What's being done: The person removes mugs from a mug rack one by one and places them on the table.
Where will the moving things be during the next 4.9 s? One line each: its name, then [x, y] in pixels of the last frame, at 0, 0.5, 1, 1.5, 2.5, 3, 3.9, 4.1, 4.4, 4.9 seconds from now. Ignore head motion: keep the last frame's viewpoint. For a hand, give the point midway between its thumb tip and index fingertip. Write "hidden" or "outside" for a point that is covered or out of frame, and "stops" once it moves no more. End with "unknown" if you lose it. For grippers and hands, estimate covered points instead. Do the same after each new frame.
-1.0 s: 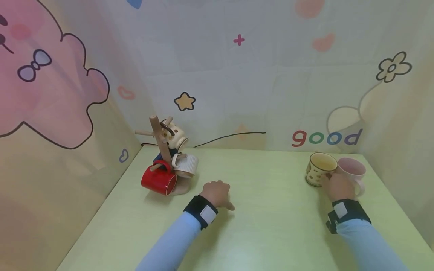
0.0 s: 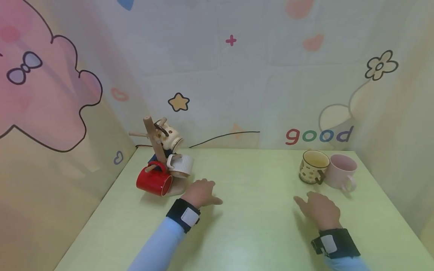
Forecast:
cream patterned mug with brown handle: [171, 138] [171, 138] [171, 138] [171, 138] [170, 137] [166, 138] [159, 138] [158, 138] [153, 141] [153, 141]
white ribbed mug: [181, 166] [181, 166] [181, 166] [181, 166] [183, 164] [183, 158] [179, 153] stops
left hand: [221, 191] [204, 185] [162, 159] [145, 139] [149, 140] [152, 143] [159, 140] [162, 141] [150, 136] [154, 123]
right hand: [299, 193] [284, 205] [282, 203] [281, 205] [282, 204] [282, 204] [282, 205] [282, 205] [282, 205] [286, 206]

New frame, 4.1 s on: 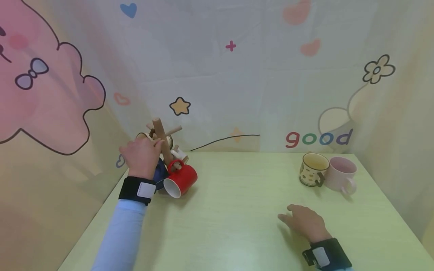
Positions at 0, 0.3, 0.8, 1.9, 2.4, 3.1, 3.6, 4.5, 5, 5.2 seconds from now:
cream patterned mug with brown handle: [159, 142] [154, 144] [154, 144] [150, 146] [145, 150] [148, 154] [157, 157] stops
white ribbed mug: [180, 156] [180, 155] [180, 155] [178, 156] [174, 157] hidden hidden [153, 174] stops
left hand: [163, 144] [152, 139] [155, 126] [158, 130] [154, 134] [153, 140] [154, 145] [155, 139] [144, 151] [150, 159]

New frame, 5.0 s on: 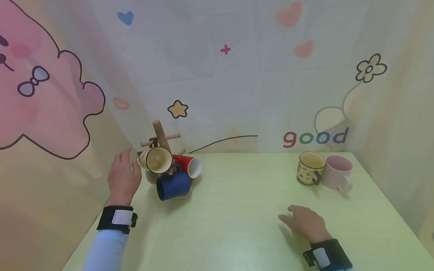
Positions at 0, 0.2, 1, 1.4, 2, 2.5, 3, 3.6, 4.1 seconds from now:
cream patterned mug with brown handle: [156, 160] [156, 160] [159, 160] [158, 159] [148, 162] [147, 162] [170, 162] [214, 166] [225, 175]
left hand: [142, 154] [149, 162] [165, 160] [164, 160] [154, 162] [153, 161] [175, 162] [217, 166] [229, 174]

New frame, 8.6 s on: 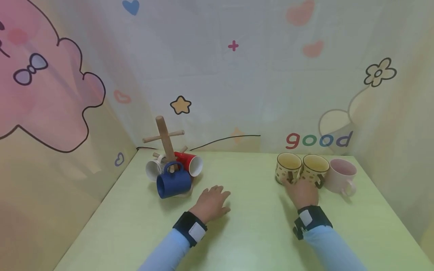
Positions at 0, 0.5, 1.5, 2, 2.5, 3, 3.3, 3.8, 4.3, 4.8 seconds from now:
white ribbed mug: [155, 169] [155, 169] [155, 169] [155, 169] [155, 170] [154, 170] [155, 170] [159, 173] [164, 177] [170, 178]
left hand: [232, 196] [225, 196] [194, 167] [163, 154] [165, 153] [166, 155] [166, 156] [164, 159] [164, 166] [166, 167]
right hand: [286, 184] [276, 195] [283, 206] [283, 206] [285, 207] [286, 207] stops

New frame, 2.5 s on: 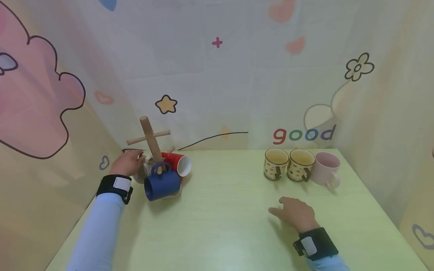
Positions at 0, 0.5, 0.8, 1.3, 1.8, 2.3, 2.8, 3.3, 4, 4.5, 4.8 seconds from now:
white ribbed mug: [142, 172] [141, 172] [142, 171] [146, 175] [152, 179] [158, 179] stops
left hand: [152, 154] [153, 156] [153, 157] [151, 160] [151, 167] [154, 169] [155, 169] [149, 168] [162, 179] stops

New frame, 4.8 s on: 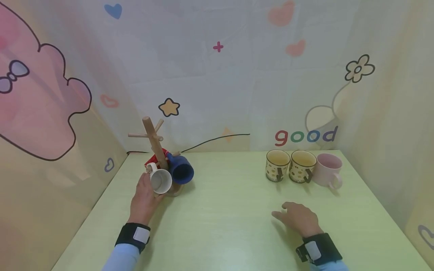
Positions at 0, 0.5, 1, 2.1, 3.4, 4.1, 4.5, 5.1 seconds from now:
white ribbed mug: [160, 181] [153, 184] [166, 175] [216, 182] [243, 226] [243, 212] [252, 202] [291, 198]
left hand: [165, 181] [158, 185] [172, 177] [220, 181] [243, 215] [236, 201] [227, 196] [213, 201]
right hand: [277, 206] [276, 205] [276, 204] [276, 200] [252, 212] [257, 209] [265, 204] [300, 204]

